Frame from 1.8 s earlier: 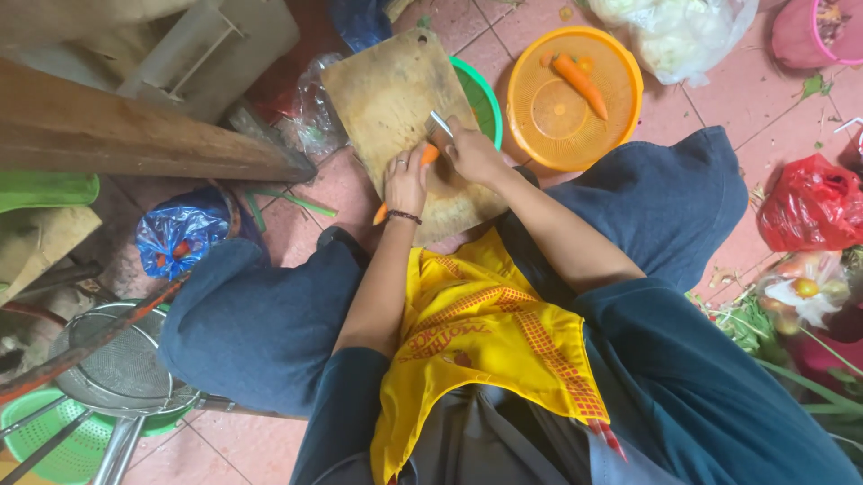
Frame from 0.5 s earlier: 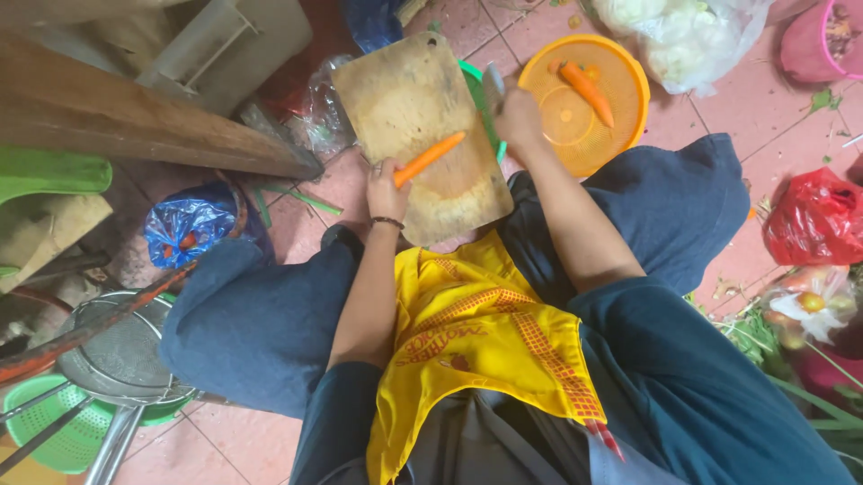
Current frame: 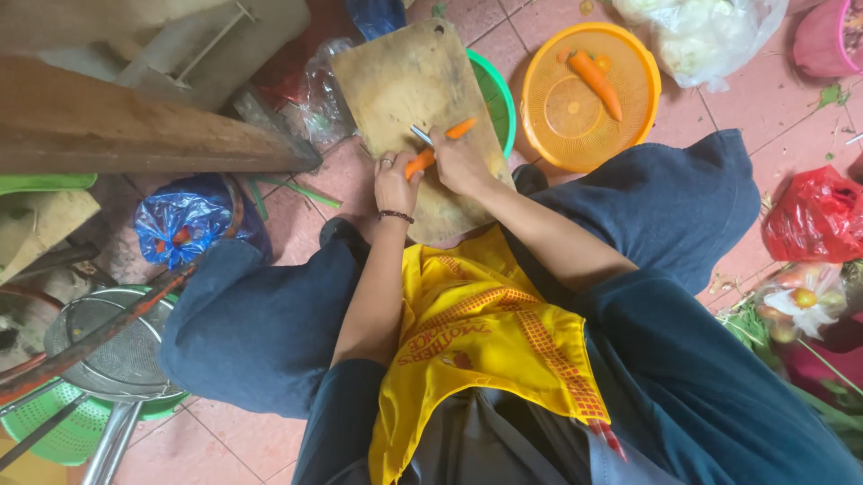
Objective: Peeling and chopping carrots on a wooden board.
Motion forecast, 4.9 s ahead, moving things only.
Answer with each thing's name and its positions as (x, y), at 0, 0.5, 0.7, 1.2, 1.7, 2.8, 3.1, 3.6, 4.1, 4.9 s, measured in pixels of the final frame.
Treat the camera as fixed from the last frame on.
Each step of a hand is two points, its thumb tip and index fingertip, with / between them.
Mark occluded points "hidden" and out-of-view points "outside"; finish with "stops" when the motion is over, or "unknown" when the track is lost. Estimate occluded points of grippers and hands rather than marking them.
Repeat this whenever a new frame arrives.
steel cleaver: (422, 137) (426, 127) (438, 138) (432, 144) (432, 145) (442, 135) (442, 128) (438, 135) (424, 131) (415, 130)
tapered peeled carrot: (440, 147) (461, 122) stops
thick carrot chunk: hidden (426, 171) (431, 160) (435, 168) (432, 161) (432, 159) (446, 179) (430, 156) (432, 160) hidden
left hand: (419, 172)/(414, 158) (422, 176)/(418, 153) (428, 164)/(415, 145) (430, 158)/(421, 148) (436, 160)/(427, 150) (437, 159)/(423, 141) (444, 166)/(437, 153) (424, 152)/(416, 137) (426, 152)/(419, 143) (422, 152)/(420, 144)

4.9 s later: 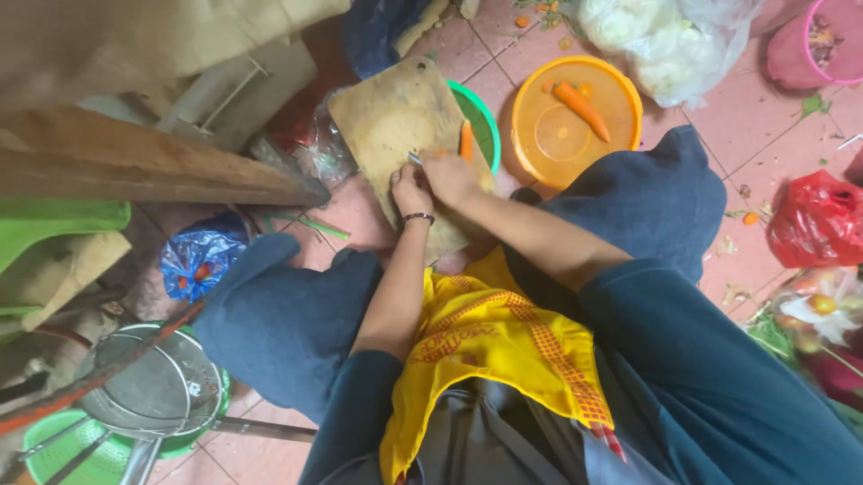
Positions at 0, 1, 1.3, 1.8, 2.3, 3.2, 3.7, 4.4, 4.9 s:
steel cleaver: (415, 160) (430, 157) (422, 162) (418, 166) (442, 151) (434, 163) (439, 164) (428, 160) (428, 161)
left hand: (424, 181)/(421, 173) (425, 180)/(417, 171) (424, 179)/(417, 174) (421, 182)/(416, 175) (428, 181)/(416, 168) (430, 194)/(426, 173) (429, 197)/(427, 178) (433, 188)/(429, 169) (430, 183)/(428, 171)
right hand: (433, 173)/(431, 163) (430, 169)/(434, 150) (431, 176)/(434, 161) (434, 176)/(434, 168) (440, 161)/(447, 143) (443, 176)/(446, 162) (445, 179)/(448, 160) (440, 172)/(441, 160) (439, 169)/(440, 157)

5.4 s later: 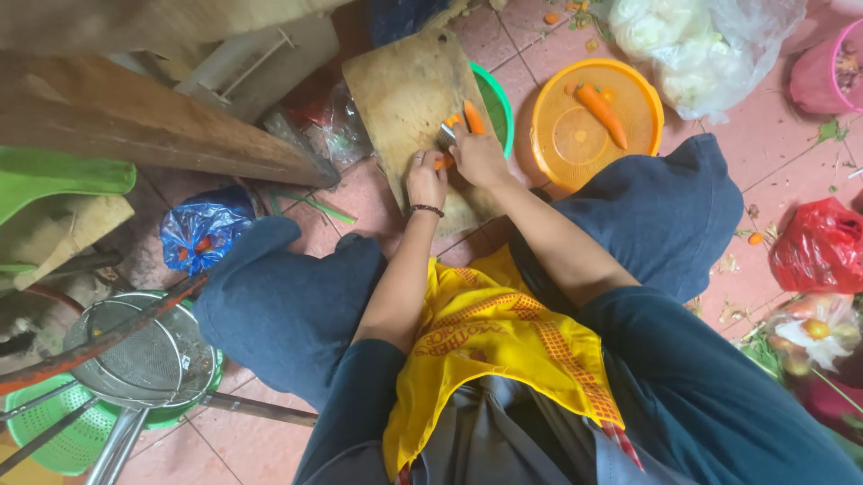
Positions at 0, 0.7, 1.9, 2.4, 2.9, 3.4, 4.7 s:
steel cleaver: (446, 136) (435, 142) (426, 135) (420, 141) (427, 136) (430, 155) (518, 125)
wooden cutting board: (425, 133) (425, 133) (425, 133) (425, 133) (429, 129) (442, 132) (445, 155)
tapered peeled carrot: (473, 119) (473, 119) (473, 119) (473, 119) (473, 119) (473, 119) (491, 147)
thick carrot chunk: (442, 163) (464, 128) (464, 128) (464, 128) (464, 128) (464, 128) (482, 162)
left hand: (440, 166)/(439, 155) (437, 163)/(436, 156) (424, 156)/(426, 153) (420, 148)/(421, 144) (403, 140)/(377, 135) (431, 171)/(408, 175) (467, 154)/(480, 139)
right hand: (450, 151)/(457, 135) (445, 155)/(449, 144) (439, 152)/(440, 147) (433, 150)/(432, 144) (430, 150)/(437, 134) (449, 165)/(448, 151) (518, 138)/(528, 124)

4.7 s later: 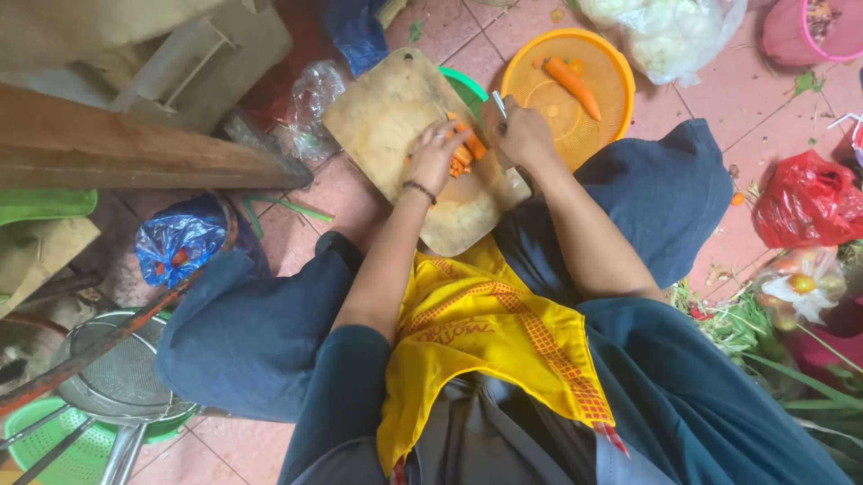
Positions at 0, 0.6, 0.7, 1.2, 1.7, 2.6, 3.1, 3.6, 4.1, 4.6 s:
steel cleaver: (496, 113) (456, 168) (439, 192) (437, 135) (427, 104) (461, 108) (434, 132) (417, 133) (408, 137) (412, 147)
wooden cutting board: (425, 150) (423, 146) (423, 146) (415, 145) (389, 154) (398, 149) (387, 145) stops
tapered peeled carrot: (469, 139) (414, 103) (399, 100) (363, 120) (323, 139) (389, 134) (379, 128) stops
thick carrot chunk: (458, 158) (421, 96) (404, 91) (362, 113) (320, 133) (392, 129) (406, 161) (411, 161) (411, 167) (412, 169)
left hand: (448, 147)/(459, 130) (406, 120)/(408, 95) (395, 119)/(390, 91) (366, 133)/(350, 111) (330, 149)/(311, 131) (382, 149)/(374, 126) (416, 168)/(397, 159) (416, 159)/(407, 147) (415, 159)/(411, 155) (416, 162)/(414, 156)
right hand: (497, 127)/(507, 111) (471, 175)/(457, 162) (451, 191)/(433, 181) (434, 146)/(437, 127) (431, 123)/(434, 111) (468, 118)/(474, 107) (437, 147)/(446, 129) (424, 147)/(429, 128) (422, 152)/(421, 136) (426, 157)/(428, 148)

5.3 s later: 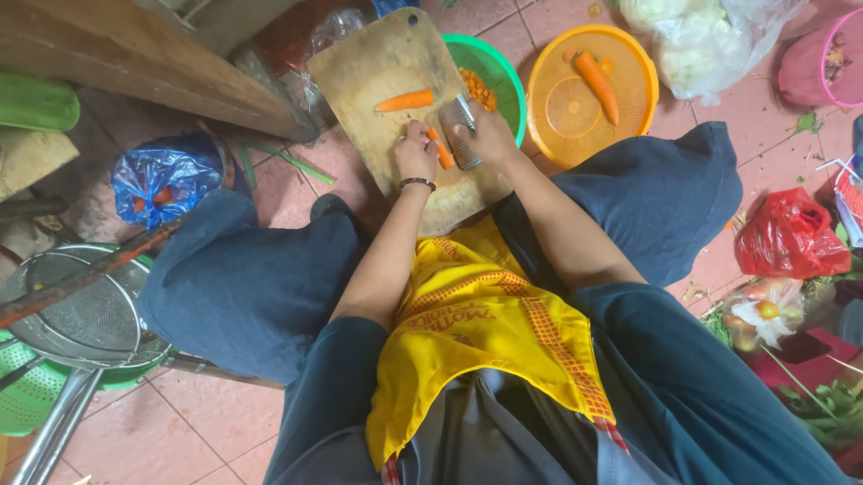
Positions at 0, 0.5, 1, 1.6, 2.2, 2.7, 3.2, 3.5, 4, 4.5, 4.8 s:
steel cleaver: (461, 127) (434, 126) (436, 126) (481, 100) (461, 115) (454, 119) (469, 126) (478, 101) (448, 117) (452, 114) (436, 126)
left hand: (435, 142)/(428, 130) (429, 139)/(431, 134) (432, 140)/(431, 133) (424, 135)/(432, 116) (440, 153)/(436, 128) (444, 153)/(444, 131) (444, 153)/(446, 131) (442, 148)/(442, 129) stops
right hand: (454, 129)/(467, 115) (441, 140)/(448, 128) (449, 136)/(451, 130) (477, 111)/(491, 90) (463, 130)/(473, 110) (457, 135)/(467, 121) (465, 128)/(475, 107) (471, 118)/(484, 102) (460, 133)/(465, 123) (456, 129)/(468, 111) (454, 139)/(455, 130)

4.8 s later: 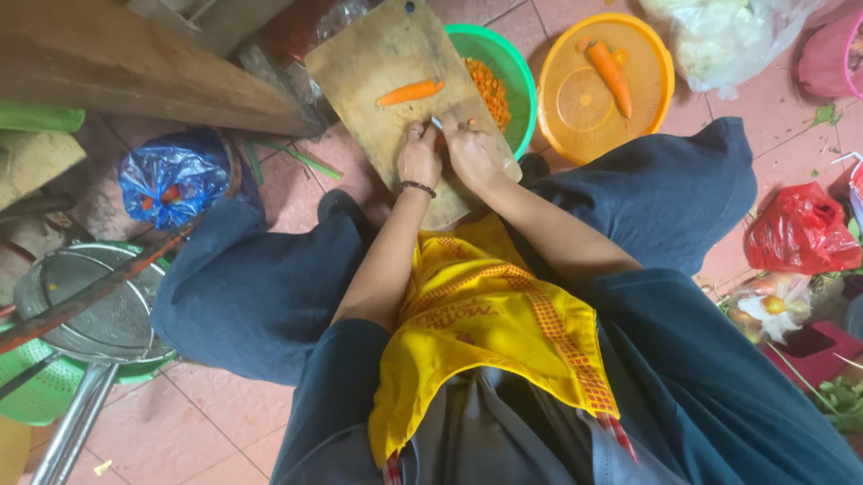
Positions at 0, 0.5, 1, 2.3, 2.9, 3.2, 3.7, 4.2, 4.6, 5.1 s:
steel cleaver: (437, 124) (466, 112) (444, 120) (432, 131) (428, 123) (455, 114) (505, 80) (488, 74) (474, 79) (497, 56)
left hand: (435, 147)/(437, 129) (438, 143)/(435, 127) (434, 146)/(434, 129) (430, 149)/(431, 137) (429, 138)/(428, 132) (435, 134)/(429, 131) (453, 98)/(453, 87) (458, 86)/(447, 80) (457, 74)/(449, 71) (349, 117)/(337, 118)
right hand: (455, 137)/(456, 128) (459, 118)/(471, 98) (452, 133)/(459, 117) (441, 142)/(448, 125) (441, 137)/(443, 126) (454, 114)/(467, 93) (504, 91)/(521, 69) (480, 100)/(480, 90) (471, 87)/(476, 86) (482, 90)/(481, 63)

